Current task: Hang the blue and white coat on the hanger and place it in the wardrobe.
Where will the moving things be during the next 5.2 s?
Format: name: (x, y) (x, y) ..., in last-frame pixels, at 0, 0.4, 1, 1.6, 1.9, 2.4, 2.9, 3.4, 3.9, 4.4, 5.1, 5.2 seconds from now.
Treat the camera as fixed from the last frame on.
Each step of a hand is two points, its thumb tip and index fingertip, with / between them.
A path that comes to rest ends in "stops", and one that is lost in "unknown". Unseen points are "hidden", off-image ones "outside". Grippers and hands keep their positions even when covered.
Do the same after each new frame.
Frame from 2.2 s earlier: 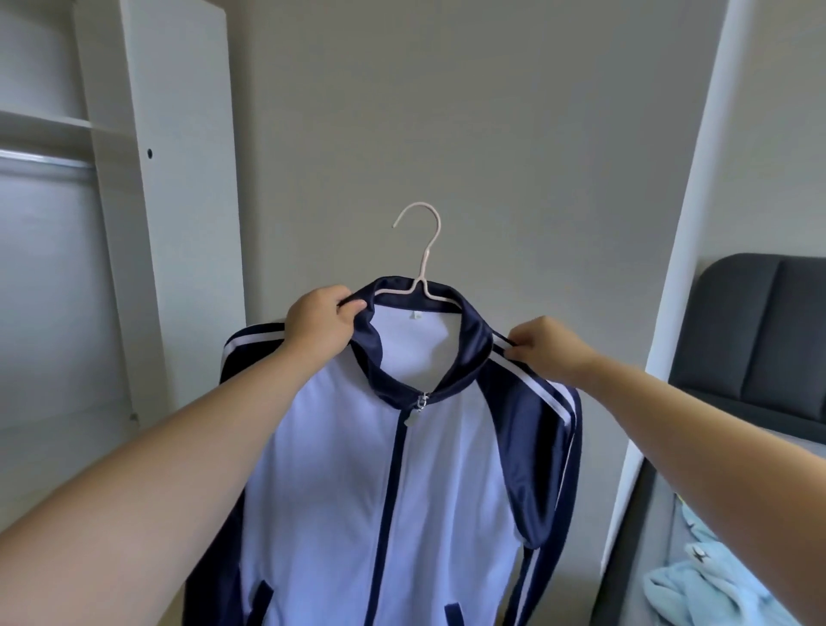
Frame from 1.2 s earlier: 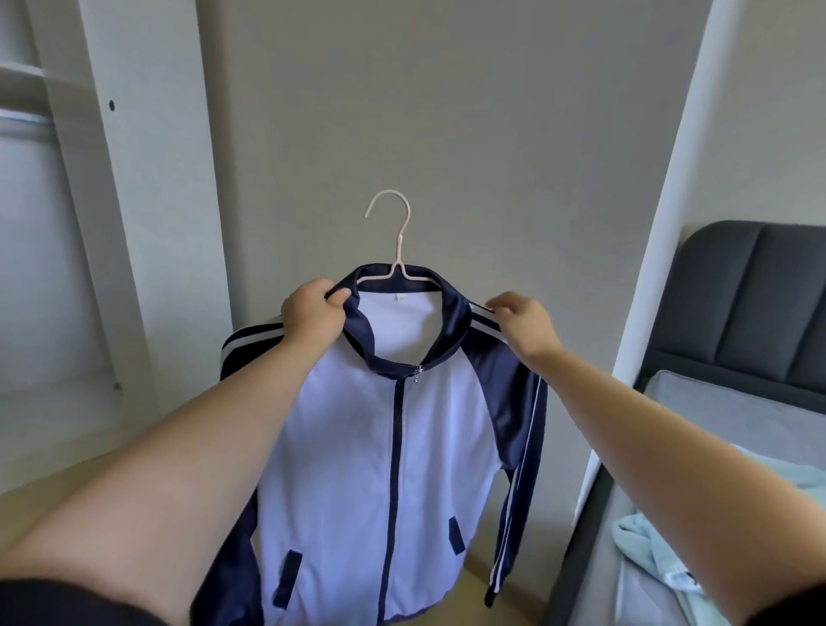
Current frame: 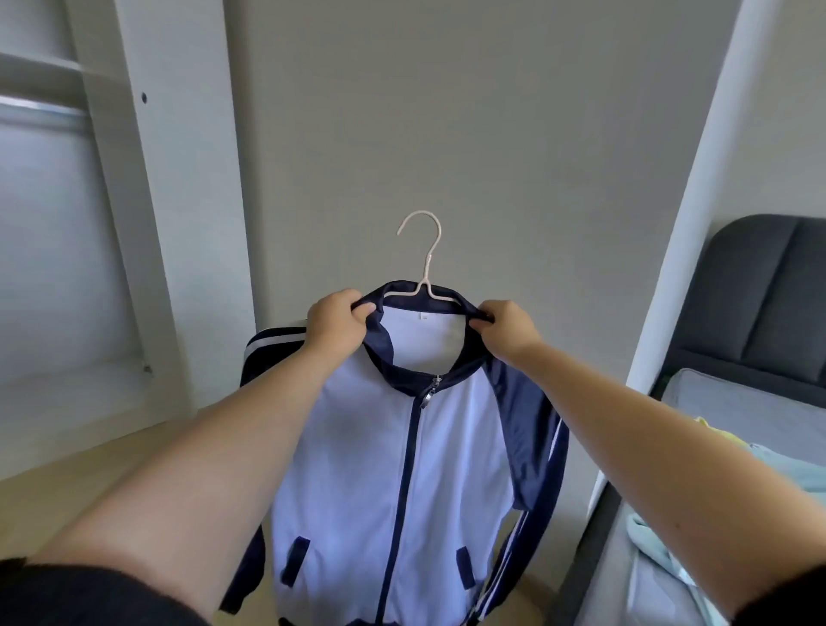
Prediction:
navy and white zip jacket: (403, 458) (396, 460) (304, 403) (209, 332) (125, 340) outside outside outside outside outside outside outside
pale pink hanger: (426, 281) (355, 286) (275, 251) (150, 75) (28, 59) outside outside outside outside outside stops
left hand: (363, 303)/(356, 319) (298, 325)/(291, 336) (235, 279)/(234, 286) (110, 128)/(78, 101) outside outside outside outside outside outside outside outside
right hand: (475, 322)/(476, 329) (415, 309)/(414, 313) (317, 278)/(319, 282) (191, 123)/(199, 133) (69, 96)/(74, 112) outside outside outside outside outside outside outside

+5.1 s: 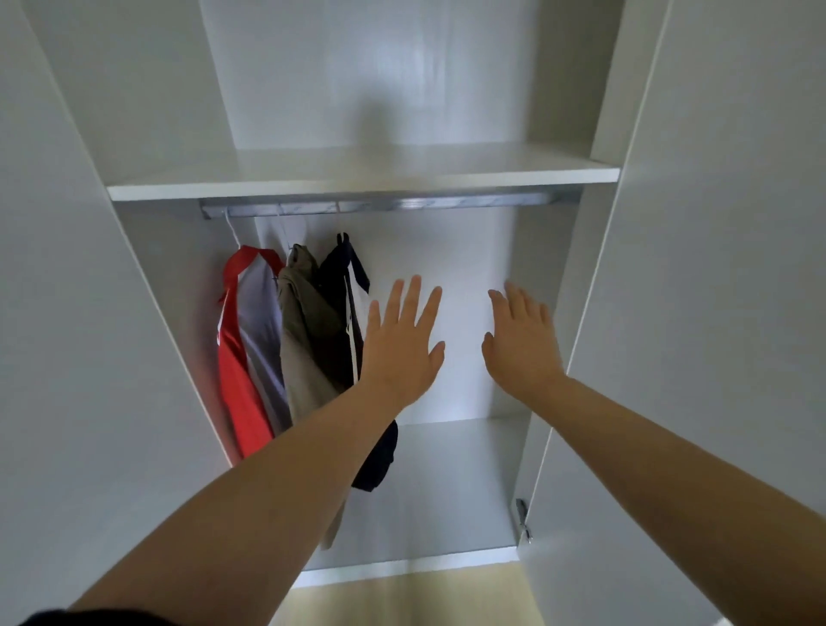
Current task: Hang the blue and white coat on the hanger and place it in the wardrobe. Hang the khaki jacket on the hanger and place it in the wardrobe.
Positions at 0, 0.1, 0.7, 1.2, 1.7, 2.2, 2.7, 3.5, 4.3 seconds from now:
left hand: (444, 335)/(433, 281) (463, 356)/(455, 296) outside unknown
right hand: (488, 332)/(495, 289) (518, 356)/(526, 305) unknown

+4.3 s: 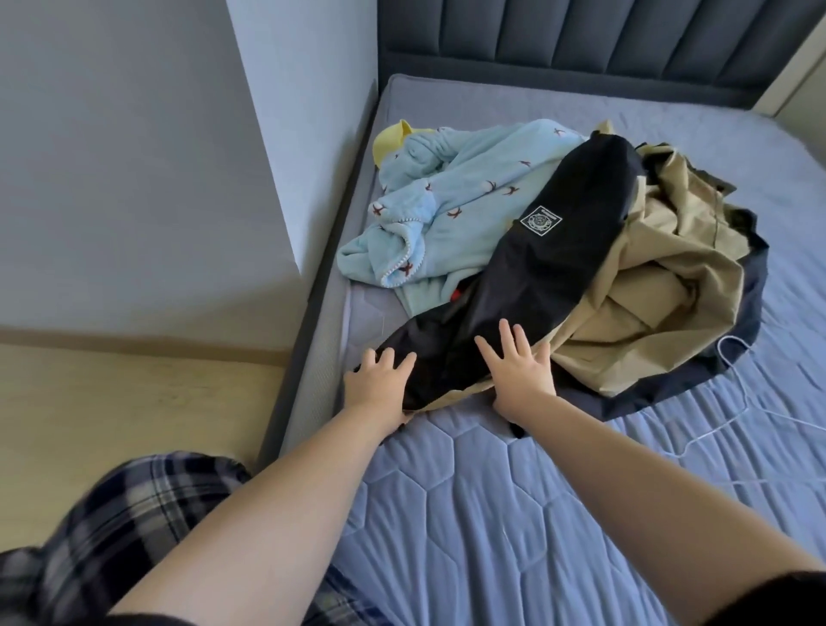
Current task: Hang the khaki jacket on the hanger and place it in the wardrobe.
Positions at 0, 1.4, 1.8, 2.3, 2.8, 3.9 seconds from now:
khaki jacket with black sleeves: (626, 278) (605, 293) (587, 307) (587, 313) (509, 333) (500, 377)
left hand: (410, 406)/(411, 347) (317, 353)/(341, 348) (277, 320)/(295, 315) (341, 340)/(348, 335) (252, 317)/(275, 314) (331, 310)/(322, 329)
right hand: (495, 387)/(480, 331) (483, 330)/(469, 322) (387, 370)/(376, 370) (451, 321)/(507, 286) (319, 364)/(300, 367) (405, 383)/(400, 374)

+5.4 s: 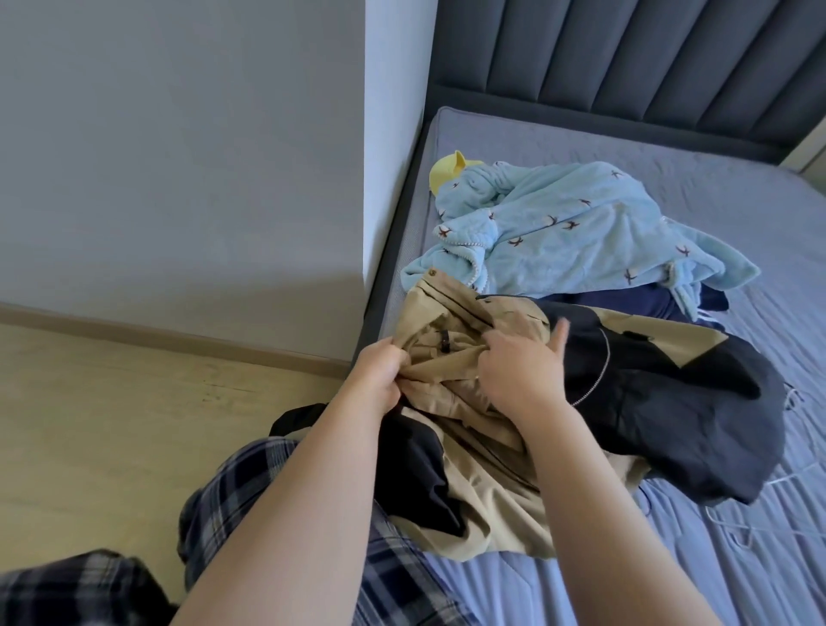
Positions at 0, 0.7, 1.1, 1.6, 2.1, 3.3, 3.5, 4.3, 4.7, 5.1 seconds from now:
khaki jacket with black sleeves: (542, 407) (516, 432) (510, 431) (443, 324) outside outside outside outside outside outside
left hand: (400, 369)/(419, 345) (394, 357)/(407, 311) (412, 338)/(413, 306) (357, 100)/(364, 105) unknown
right hand: (498, 352)/(486, 354) (455, 338)/(462, 311) (460, 347)/(465, 352) (411, 106)/(409, 126) unknown

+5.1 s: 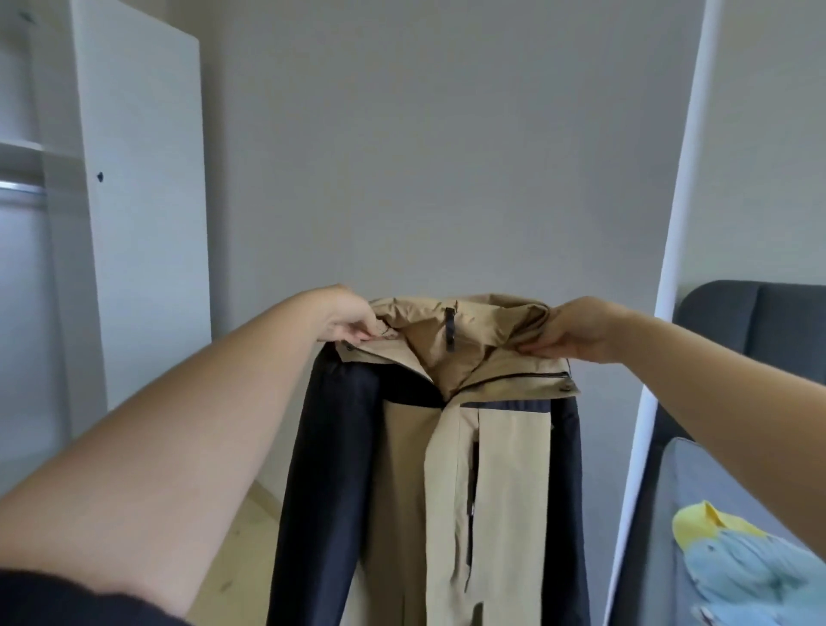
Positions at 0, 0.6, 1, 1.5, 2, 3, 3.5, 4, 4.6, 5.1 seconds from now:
khaki jacket with black sleeves: (439, 478) (461, 556) (470, 569) (482, 541) (656, 493) outside outside stops
left hand: (368, 336)/(381, 333) (368, 427)/(362, 434) (374, 440)/(364, 438) (391, 357)/(377, 353) (505, 192)/(517, 155) (731, 476)/(732, 480) outside outside outside outside
right hand: (543, 346)/(527, 337) (587, 410)/(582, 409) (554, 438)/(560, 440) (629, 379)/(622, 383) outside outside outside outside outside unknown

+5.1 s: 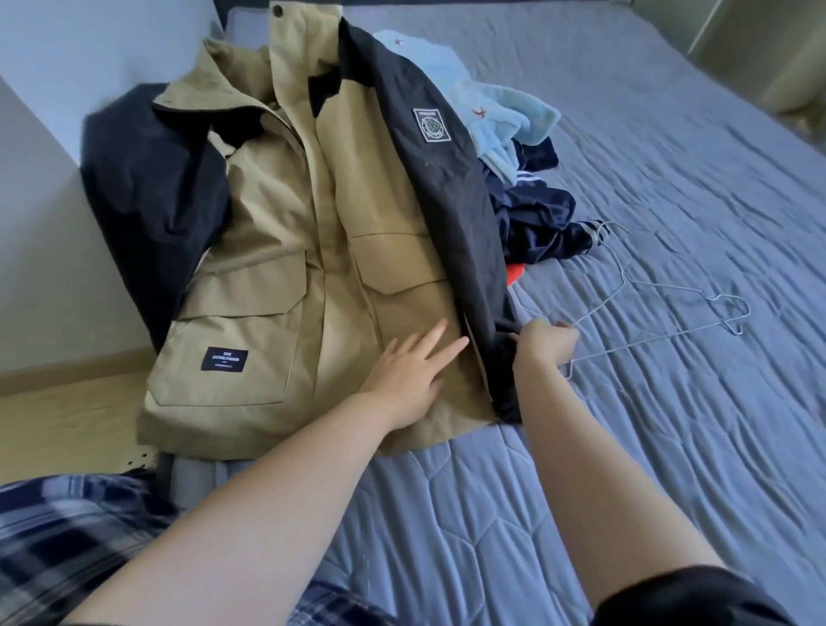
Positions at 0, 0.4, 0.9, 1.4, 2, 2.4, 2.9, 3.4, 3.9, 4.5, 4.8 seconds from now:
khaki jacket with black sleeves: (329, 245) (329, 245) (329, 245) (329, 245) (329, 245) (329, 245) (329, 245) (329, 245) (316, 223) (275, 202) (224, 204)
white wire hanger: (635, 299) (640, 271) (463, 46) (178, 214) (255, 279) (242, 239) (262, 165) (379, 123) (378, 121) (246, 37) outside
left hand: (440, 375)/(464, 331) (426, 371)/(440, 318) (338, 354)/(337, 316) (227, 333)/(196, 312) (241, 339)/(216, 325) (155, 294)/(176, 298) (194, 269)/(213, 261) (243, 147)/(228, 117) (186, 98)/(187, 100) (193, 60)/outside (24, 17)/(68, 31)
right hand: (536, 329)/(539, 324) (516, 327)/(524, 314) (420, 206)/(404, 200) (355, 262)/(339, 260) (301, 337)/(316, 264) (325, 292)/(315, 227) (345, 205)/(334, 152) (372, 163)/(411, 151) (374, 171)/(410, 150) (290, 126)/(299, 59) (216, 30)/outside

